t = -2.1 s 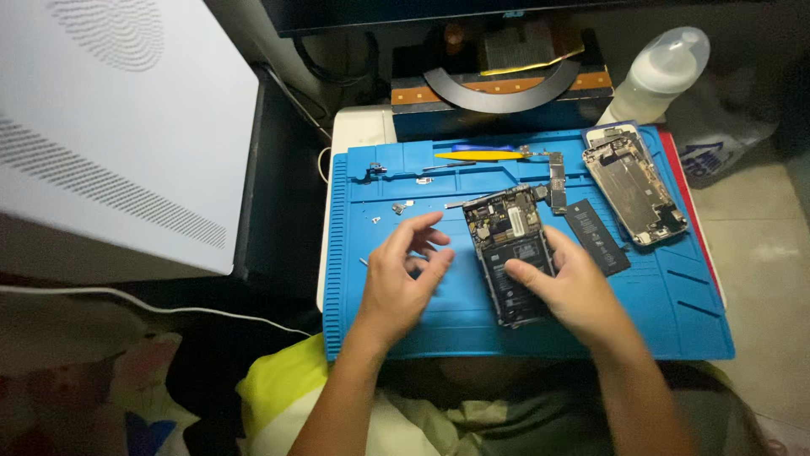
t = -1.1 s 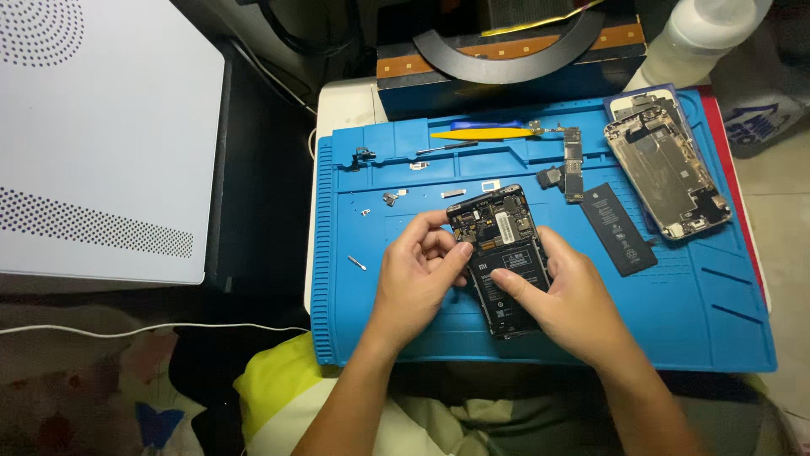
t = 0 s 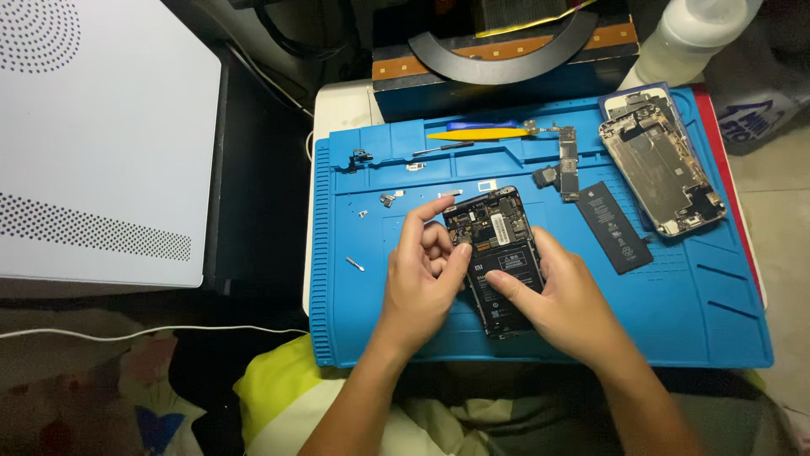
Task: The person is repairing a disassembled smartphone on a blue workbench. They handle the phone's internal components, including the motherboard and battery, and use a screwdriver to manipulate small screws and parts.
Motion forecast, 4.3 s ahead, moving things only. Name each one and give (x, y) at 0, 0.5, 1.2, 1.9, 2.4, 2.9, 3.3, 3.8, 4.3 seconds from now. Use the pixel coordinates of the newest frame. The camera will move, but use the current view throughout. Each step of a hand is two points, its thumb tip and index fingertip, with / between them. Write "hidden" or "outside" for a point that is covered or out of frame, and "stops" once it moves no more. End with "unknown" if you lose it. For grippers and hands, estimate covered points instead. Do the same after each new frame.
opened black smartphone with battery: (497, 262) (498, 262) (494, 264) (506, 255) (507, 268) (509, 268) (515, 270) (521, 270) (522, 270)
loose black phone battery: (614, 228) (614, 228) (614, 228) (614, 228) (614, 228) (603, 210) (602, 225) (795, 209) hidden
left hand: (460, 248)/(447, 201) (459, 251)/(451, 197) (457, 256)/(450, 203) (484, 263)/(470, 220) (483, 267)/(461, 201) (485, 270)/(463, 195) (486, 269)/(467, 200) stops
right hand: (492, 273)/(498, 251) (492, 272)/(493, 247) (489, 276)/(492, 253) (522, 243)/(507, 237) (590, 233)/(614, 199) (595, 233)/(605, 196) (591, 235)/(591, 215) (690, 195)/(744, 151) (631, 213)/(708, 170)

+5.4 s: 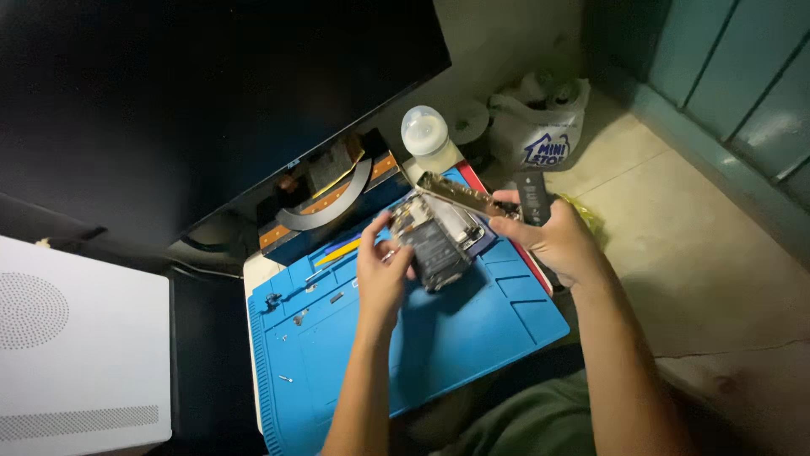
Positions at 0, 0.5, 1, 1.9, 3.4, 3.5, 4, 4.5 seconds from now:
opened black smartphone with battery: (429, 243) (458, 237) (454, 216) stops
silver phone housing: (466, 199) (444, 209) (379, 302) (362, 341) stops
loose black phone battery: (533, 200) (514, 206) (430, 292) (386, 295) hidden hidden (387, 304) (387, 304)
narrow phone motherboard: (396, 247) (396, 247) (396, 247) (396, 247) (368, 294) (366, 309) (338, 343) (309, 337)
left hand: (408, 252)/(388, 214) (438, 228)/(416, 206) (307, 289)/(345, 275) (338, 348)/(334, 329) (277, 357)/(274, 347) (280, 358)/(277, 347) (327, 353)/(324, 336) (301, 352)/(290, 339)
right hand: (482, 226)/(496, 197) (476, 232)/(490, 196) (402, 321)/(403, 270) (421, 296)/(416, 269) (370, 314)/(370, 291) (364, 322)/(360, 306) (345, 343)/(336, 332) (343, 382)/(325, 368)

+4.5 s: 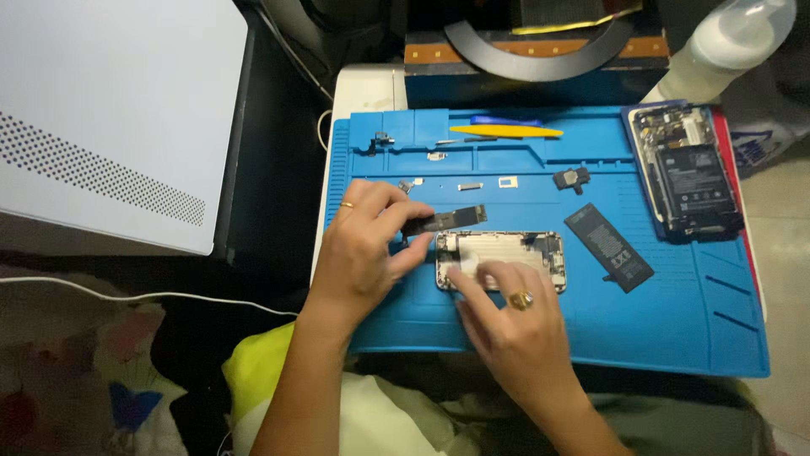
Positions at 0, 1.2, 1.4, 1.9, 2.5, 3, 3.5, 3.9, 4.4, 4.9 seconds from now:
narrow phone motherboard: (447, 220) (480, 246) stops
small metal screwdriver bit: (365, 246) (365, 246) (365, 246) (365, 246) (365, 246) (365, 246) (364, 245) (374, 236) (387, 224) (401, 212)
left hand: (430, 234)/(426, 211) (461, 253)/(467, 232) (468, 251)/(474, 231) (471, 250)/(475, 232) (456, 245)/(476, 242) (371, 206)/(386, 193) (381, 247)/(365, 244) (377, 246)/(385, 229) (374, 222)/(386, 220) (399, 207)/(400, 207)
right hand: (462, 295)/(452, 269) (458, 294)/(458, 264) (459, 293)/(460, 268) (461, 293)/(459, 271) (460, 292)/(457, 267) (495, 268)/(489, 249) (498, 268)/(501, 240) (507, 245)/(513, 213) (519, 235)/(517, 210) (522, 233)/(513, 211)

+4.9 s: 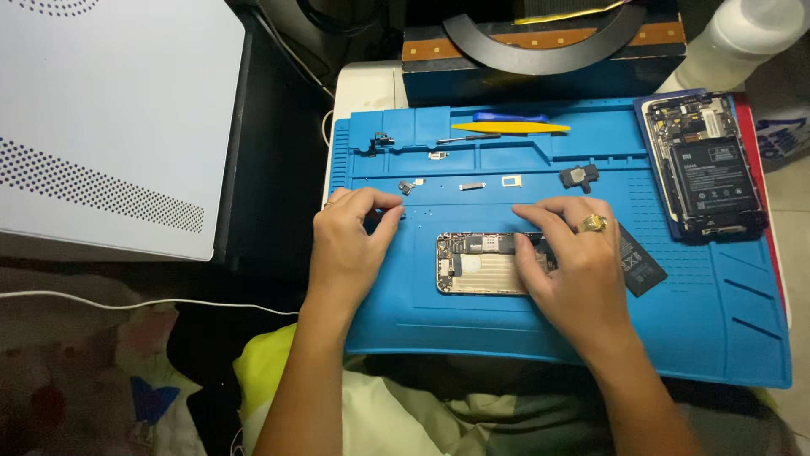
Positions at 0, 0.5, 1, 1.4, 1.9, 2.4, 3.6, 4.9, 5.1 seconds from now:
small metal screwdriver bit: (400, 213) (432, 215) (504, 233) (505, 233) (507, 233) (507, 233) hidden hidden hidden
left hand: (398, 208)/(399, 207) (423, 211)/(422, 210) (490, 236)/(486, 234) (493, 237)/(488, 232) (492, 238)/(490, 232) (497, 239)/(491, 234) (488, 227)/(495, 229) (501, 235)/(508, 241) (498, 238)/(506, 240)
right hand: (525, 233)/(515, 211) (514, 238)/(510, 221) (504, 248)/(508, 237) (506, 245)/(508, 244) (505, 247)/(512, 249) (510, 245)/(515, 251) (520, 252)/(520, 248) stops

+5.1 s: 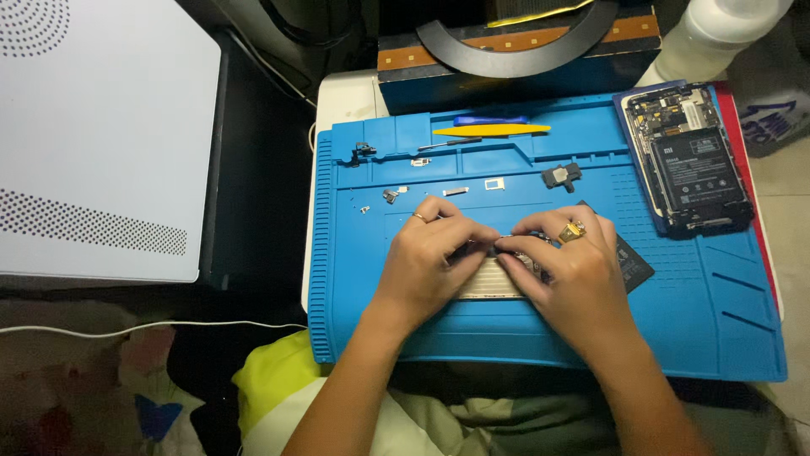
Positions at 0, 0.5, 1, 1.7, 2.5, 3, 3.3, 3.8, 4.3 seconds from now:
left hand: (483, 242)/(489, 243) (486, 240)/(494, 242) (491, 241)/(500, 239) (491, 238)/(499, 241) (487, 238)/(493, 237) (485, 237)/(492, 243) (484, 238)/(491, 244) (484, 240)/(489, 246) (395, 224)/(392, 221)

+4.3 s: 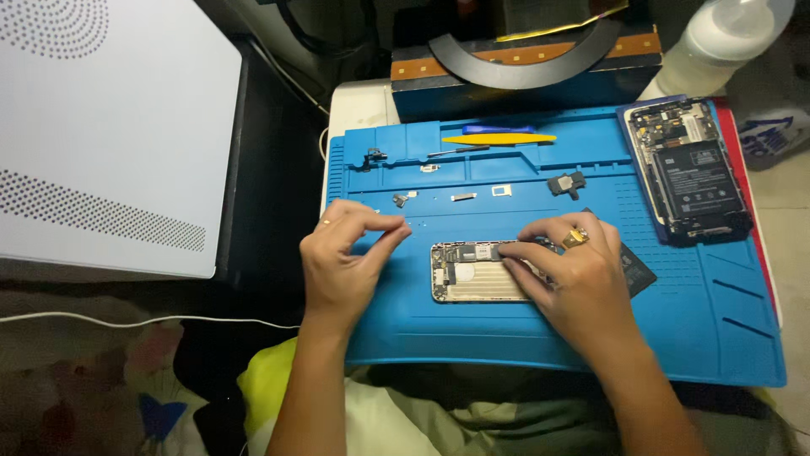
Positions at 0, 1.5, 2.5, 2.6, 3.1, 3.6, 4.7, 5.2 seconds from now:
left hand: (406, 227)/(403, 223) (394, 240)/(400, 234) (397, 238)/(394, 233) (392, 237)/(392, 225) (378, 247)/(378, 236) (395, 222)/(393, 216) (452, 250)/(441, 241) (464, 257)/(455, 250)
right hand: (512, 256)/(510, 255) (453, 294)/(447, 287) (439, 304)/(438, 262) (442, 305)/(436, 261) (443, 305)/(448, 250) (444, 317)/(445, 259) (464, 264)/(465, 249) (467, 265)/(469, 264)

